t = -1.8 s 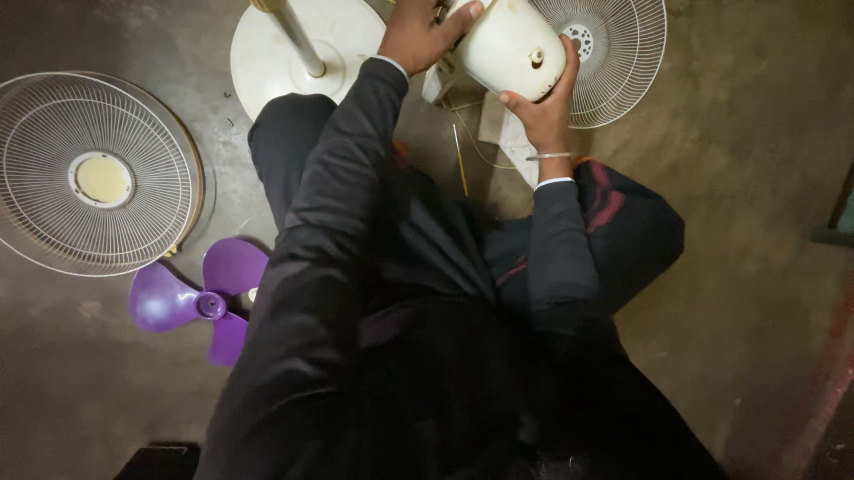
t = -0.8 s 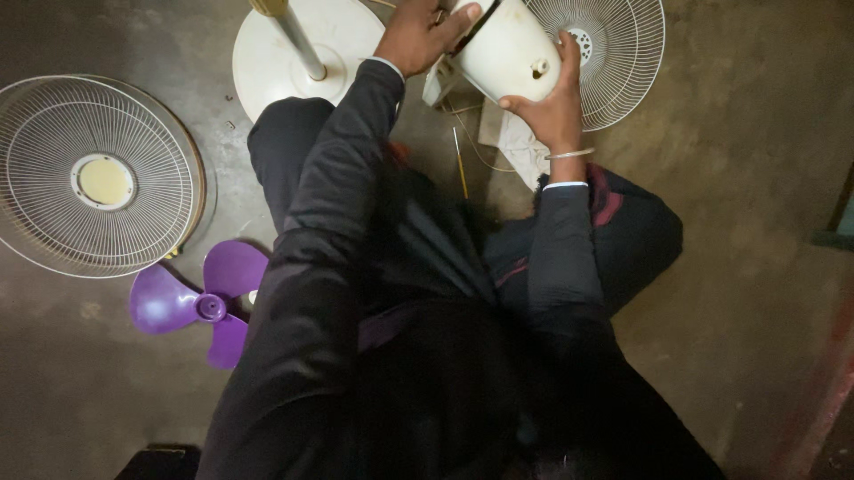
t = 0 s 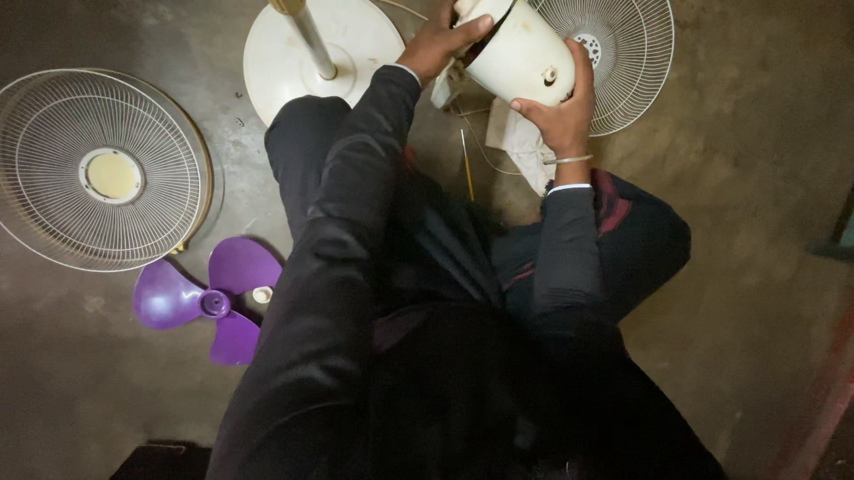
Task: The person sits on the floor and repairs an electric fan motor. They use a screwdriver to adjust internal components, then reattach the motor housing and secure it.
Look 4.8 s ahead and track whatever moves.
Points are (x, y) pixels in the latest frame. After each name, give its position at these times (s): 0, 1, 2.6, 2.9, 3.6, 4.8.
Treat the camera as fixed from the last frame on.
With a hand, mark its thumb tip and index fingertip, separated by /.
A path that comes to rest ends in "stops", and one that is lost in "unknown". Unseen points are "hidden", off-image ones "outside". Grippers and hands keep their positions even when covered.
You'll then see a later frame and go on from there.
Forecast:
white fan motor head with vented housing: (518, 53) (537, 21) outside outside outside outside
left hand: (485, 27)/outside outside outside outside outside outside
right hand: (510, 101)/(569, 40) (540, 62)/outside outside outside outside outside

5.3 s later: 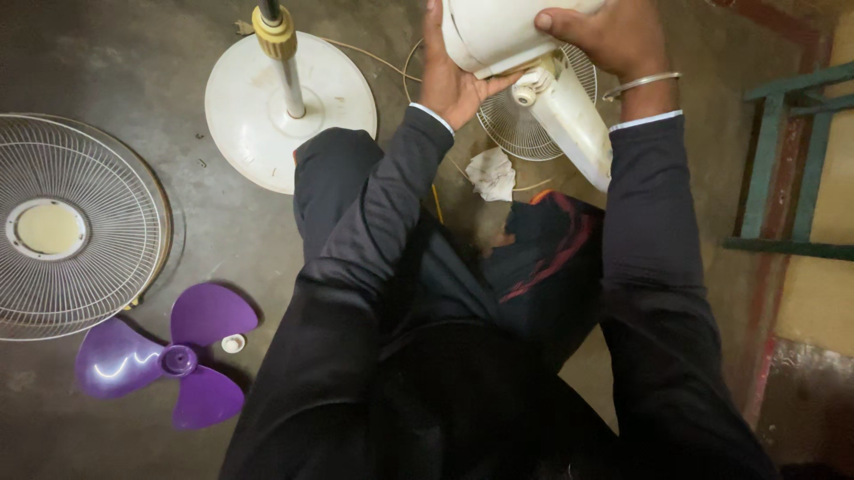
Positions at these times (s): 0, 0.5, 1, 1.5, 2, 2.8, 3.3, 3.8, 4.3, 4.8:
white fan motor head with vented housing: (510, 32) (512, 41) (509, 45) (491, 47) (456, 106) (457, 105) (454, 121) (428, 155) (409, 186) (406, 195)
left hand: (426, 12)/(496, 5) (432, 17)/(504, 16) (429, 17)/(499, 17) (393, 30)/outside (375, 63)/(498, 31) (394, 55)/(506, 48) (428, 95)/(433, 61) (385, 162)/(416, 149) (373, 184)/(401, 171) (373, 188)/(404, 174)
right hand: (549, 25)/(569, 7) (551, 37)/(569, 18) (534, 49)/(555, 23) (497, 116)/(584, 9) (428, 185)/(503, 152) (413, 191)/(485, 152) (456, 161)/(513, 87) (439, 188)/(453, 126) (419, 210)/(427, 159) (416, 220)/(423, 171)

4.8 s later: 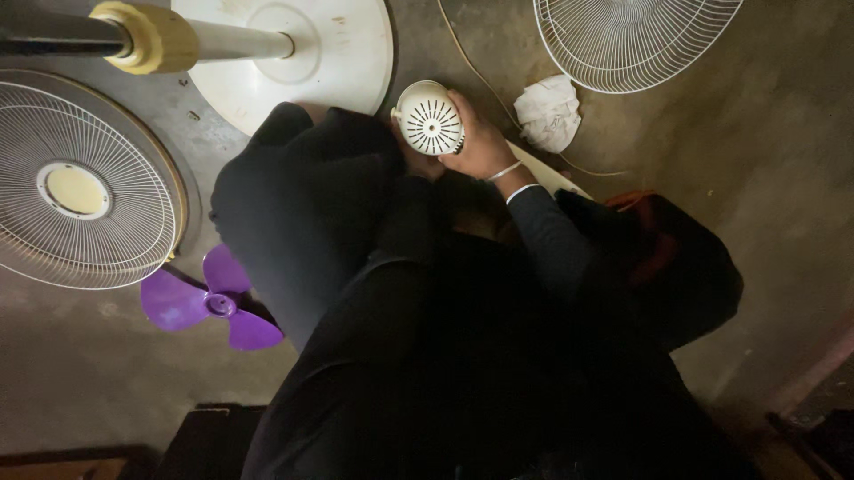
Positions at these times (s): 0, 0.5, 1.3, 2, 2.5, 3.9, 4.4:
white fan motor head with vented housing: (430, 120) (428, 122) (444, 119) (455, 116) (457, 113) (443, 110) (444, 110)
yellow screwdriver with green handle: (470, 180) (470, 180) (470, 180) (470, 180) hidden (483, 198) (505, 195)
left hand: (388, 107)/(429, 86) (390, 106)/(434, 85) (393, 109)/(440, 92) (420, 82)/(409, 78) (468, 114)/(427, 85) (441, 108)/(422, 81) (443, 112)/(418, 84)
right hand: (441, 158)/(453, 89) (436, 163)/(448, 91) (453, 161)/(472, 89) (460, 155)/(483, 84) (457, 152)/(489, 85) (511, 201)/(518, 196) (547, 188)/(553, 178)

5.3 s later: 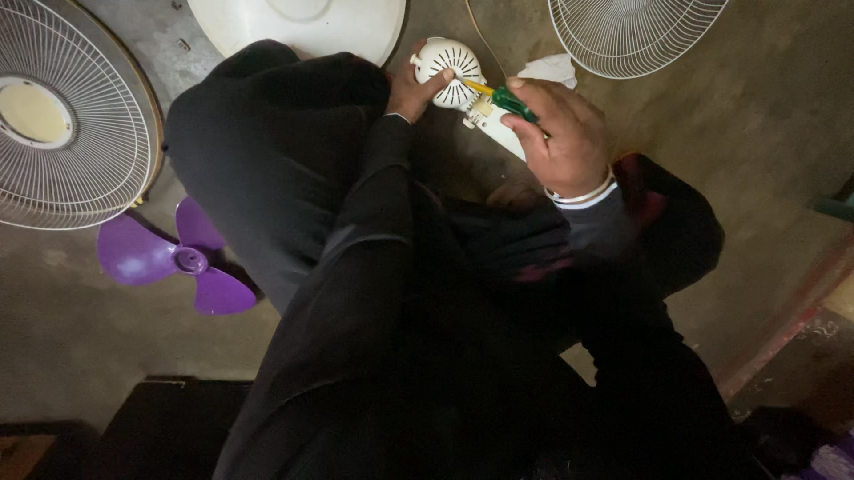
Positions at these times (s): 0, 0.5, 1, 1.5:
yellow screwdriver with green handle: (496, 95) (487, 100) (486, 100) (479, 97)
right hand: (504, 117)/(515, 80) (484, 117)/(504, 87) (479, 114)/(500, 83) (492, 120)/(498, 92)

